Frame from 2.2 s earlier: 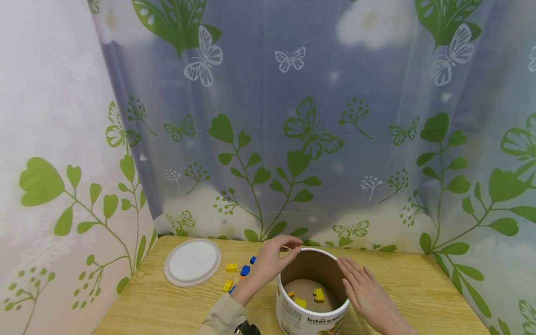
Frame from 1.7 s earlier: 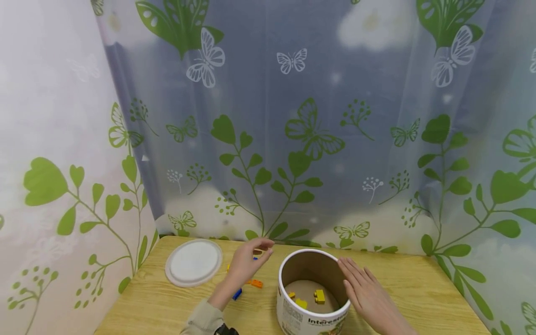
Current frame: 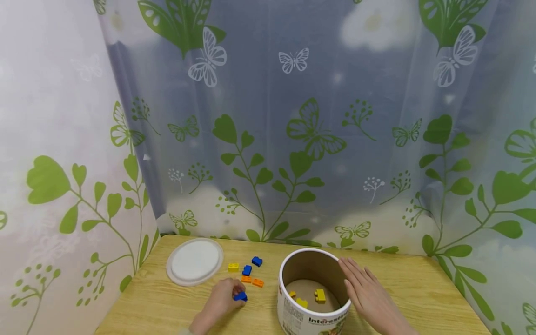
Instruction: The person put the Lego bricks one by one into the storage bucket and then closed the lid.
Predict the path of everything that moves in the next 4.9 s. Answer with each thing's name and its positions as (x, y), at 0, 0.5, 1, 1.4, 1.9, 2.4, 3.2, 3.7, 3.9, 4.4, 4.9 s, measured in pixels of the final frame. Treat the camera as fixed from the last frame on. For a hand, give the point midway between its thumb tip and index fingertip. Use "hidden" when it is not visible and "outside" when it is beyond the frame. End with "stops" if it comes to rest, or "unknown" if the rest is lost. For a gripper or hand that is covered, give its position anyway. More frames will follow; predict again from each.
blue Lego brick: (240, 297) (244, 285) (256, 265) (272, 257) (295, 255) (308, 262) (312, 270) (312, 290) stops
left hand: (247, 291) (251, 280) (262, 261) (277, 252) (299, 252) (312, 258) (315, 266) (315, 255) (310, 247) (286, 240) (263, 245)

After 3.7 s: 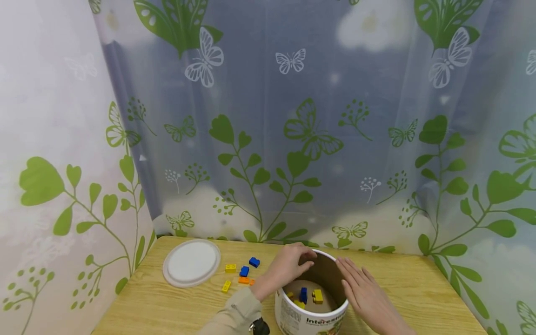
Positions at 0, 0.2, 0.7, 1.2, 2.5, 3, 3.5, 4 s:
yellow Lego brick: (226, 286) (226, 286) hidden hidden (228, 285) (228, 283) (241, 271) (259, 263)
left hand: (313, 256) (307, 247) (284, 240) (261, 246) (233, 279) (233, 277) (246, 267) (262, 259)

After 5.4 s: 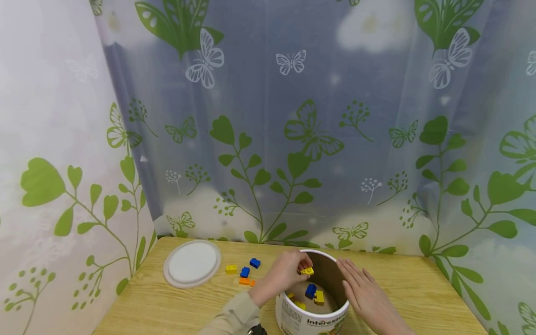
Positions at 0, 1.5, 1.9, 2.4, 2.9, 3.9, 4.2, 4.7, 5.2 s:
yellow Lego brick: (307, 272) (296, 298) stops
yellow Lego brick: (231, 269) (231, 269) (231, 269) (231, 269) (231, 269) (236, 264) (246, 260) (261, 257) (287, 256)
left hand: (308, 268) (286, 242) (260, 242) (243, 256) (238, 264) (242, 260) (251, 256) (266, 252) (291, 252)

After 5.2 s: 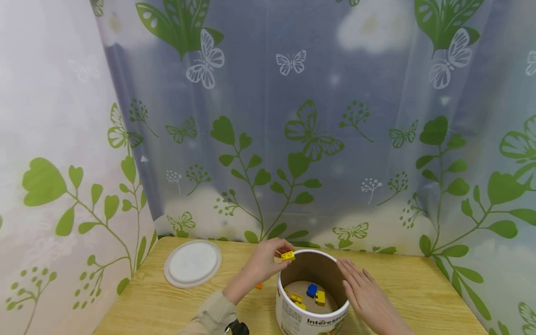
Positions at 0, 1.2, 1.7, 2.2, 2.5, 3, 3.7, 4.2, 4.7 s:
yellow Lego brick: (287, 256) (312, 278) (315, 308) stops
blue Lego brick: (245, 272) (245, 272) (245, 272) (245, 272) (245, 272) (245, 272) (246, 271) (250, 266) (257, 260)
left hand: (291, 252) (315, 274) (314, 263) (292, 245) (273, 242) (256, 254) (250, 266) (255, 261) (263, 255)

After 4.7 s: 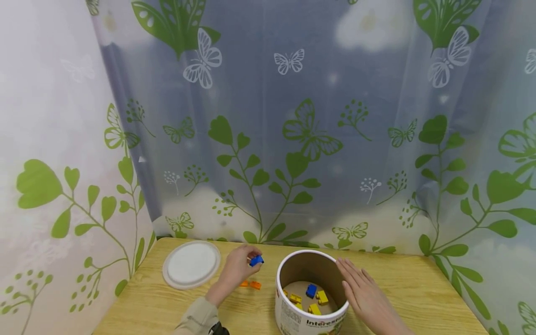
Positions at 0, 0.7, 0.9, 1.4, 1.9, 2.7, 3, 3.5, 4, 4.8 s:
blue Lego brick: (256, 261) (279, 256) (289, 259) (303, 262) (304, 269) (302, 288) stops
left hand: (262, 255) (284, 252) (294, 254) (307, 257) (309, 264) (301, 247) (287, 243) (264, 255) (251, 270) (248, 281)

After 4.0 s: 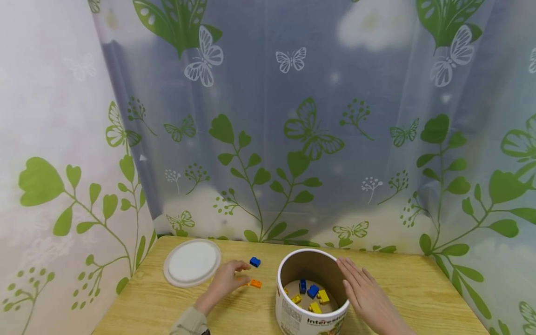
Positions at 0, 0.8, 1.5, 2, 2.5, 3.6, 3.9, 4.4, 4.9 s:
orange Lego brick: (243, 283) (243, 284) (244, 271) (249, 264) (270, 257) (307, 272) (316, 300) stops
left hand: (252, 269) (249, 280) (251, 266) (256, 259) (275, 253) (311, 267) (309, 260) (291, 241) (269, 246)

